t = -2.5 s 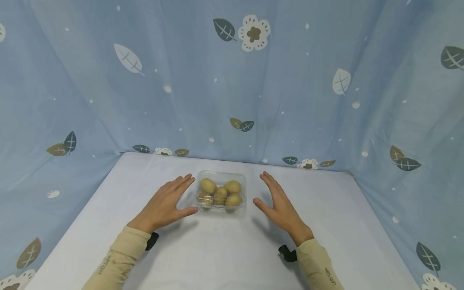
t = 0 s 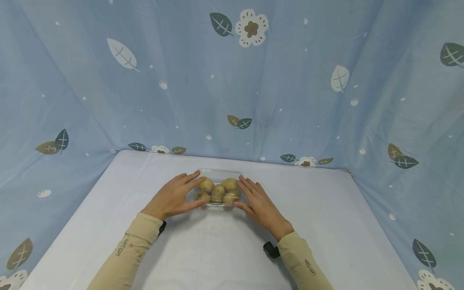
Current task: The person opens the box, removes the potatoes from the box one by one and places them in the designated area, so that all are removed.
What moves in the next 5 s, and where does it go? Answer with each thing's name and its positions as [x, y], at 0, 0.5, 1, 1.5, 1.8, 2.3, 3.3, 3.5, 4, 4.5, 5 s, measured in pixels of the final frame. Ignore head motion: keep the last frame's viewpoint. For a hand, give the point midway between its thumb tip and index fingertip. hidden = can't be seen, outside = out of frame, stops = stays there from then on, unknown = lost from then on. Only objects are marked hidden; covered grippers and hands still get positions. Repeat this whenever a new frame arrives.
left hand: [203, 192] [203, 189] [203, 188] [203, 189] [201, 191] [202, 188] [200, 185] [199, 184] [194, 178] [195, 160] [196, 153]
right hand: [234, 194] [234, 192] [233, 194] [231, 193] [232, 194] [231, 191] [231, 192] [231, 191] [245, 179] [245, 167] [246, 153]

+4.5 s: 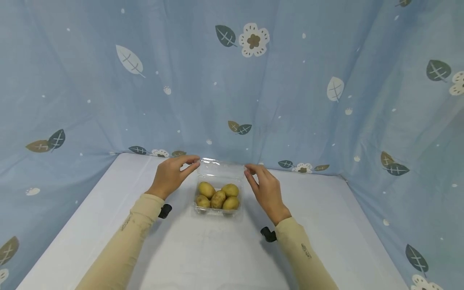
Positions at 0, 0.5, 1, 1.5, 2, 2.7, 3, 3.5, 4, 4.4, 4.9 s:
left hand: [196, 163] [198, 156] [198, 163] [196, 166] [192, 168] [196, 196] stops
right hand: [245, 170] [246, 157] [243, 164] [240, 170] [244, 165] [230, 165] [223, 168] [210, 175] [205, 180] [203, 185] [201, 190]

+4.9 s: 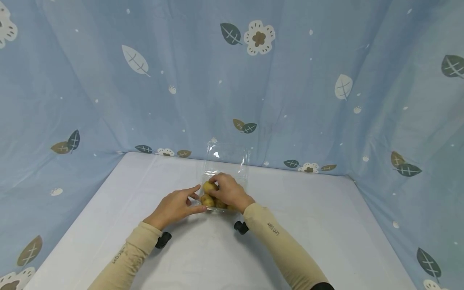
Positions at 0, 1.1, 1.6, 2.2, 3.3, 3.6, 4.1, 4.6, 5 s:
smooth yellow potato: [210, 188] [210, 185] [214, 182] [219, 181] [255, 177] [263, 181] [266, 186] [266, 192] [264, 196]
right hand: [206, 189] [204, 182] [206, 179] [213, 179] [253, 174] [261, 177] [264, 182] [264, 188] [263, 191]

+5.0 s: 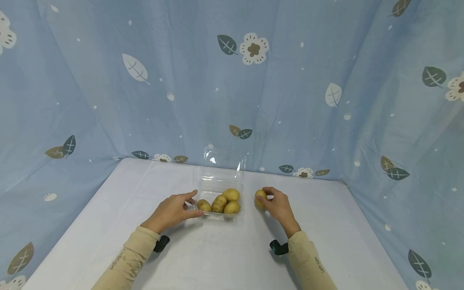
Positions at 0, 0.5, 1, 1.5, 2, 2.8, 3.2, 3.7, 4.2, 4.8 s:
right hand: [259, 195] [260, 195] [263, 195] [264, 192] [263, 187] [250, 179] [239, 180] [228, 184] [217, 191] [212, 200]

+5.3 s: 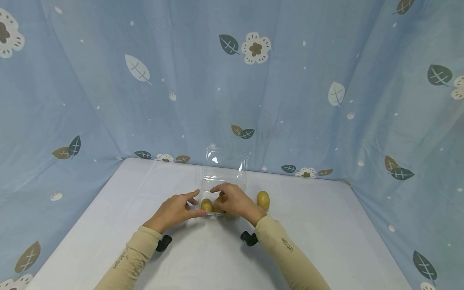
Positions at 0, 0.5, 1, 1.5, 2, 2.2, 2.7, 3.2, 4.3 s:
oblong brownish potato: [220, 203] [220, 203] [219, 204] [219, 204] [219, 203] [219, 203] [220, 198] [225, 192] [265, 182]
right hand: [211, 201] [211, 203] [212, 207] [211, 207] [209, 209] [209, 209] [212, 203] [217, 195] [259, 180]

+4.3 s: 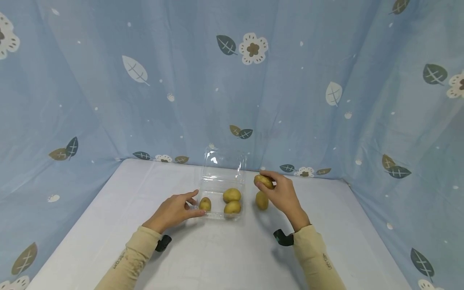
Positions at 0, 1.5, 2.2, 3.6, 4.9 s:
oblong brownish potato: [264, 182] [274, 199] stops
right hand: [257, 180] [273, 193] [274, 196] [276, 195] [265, 177]

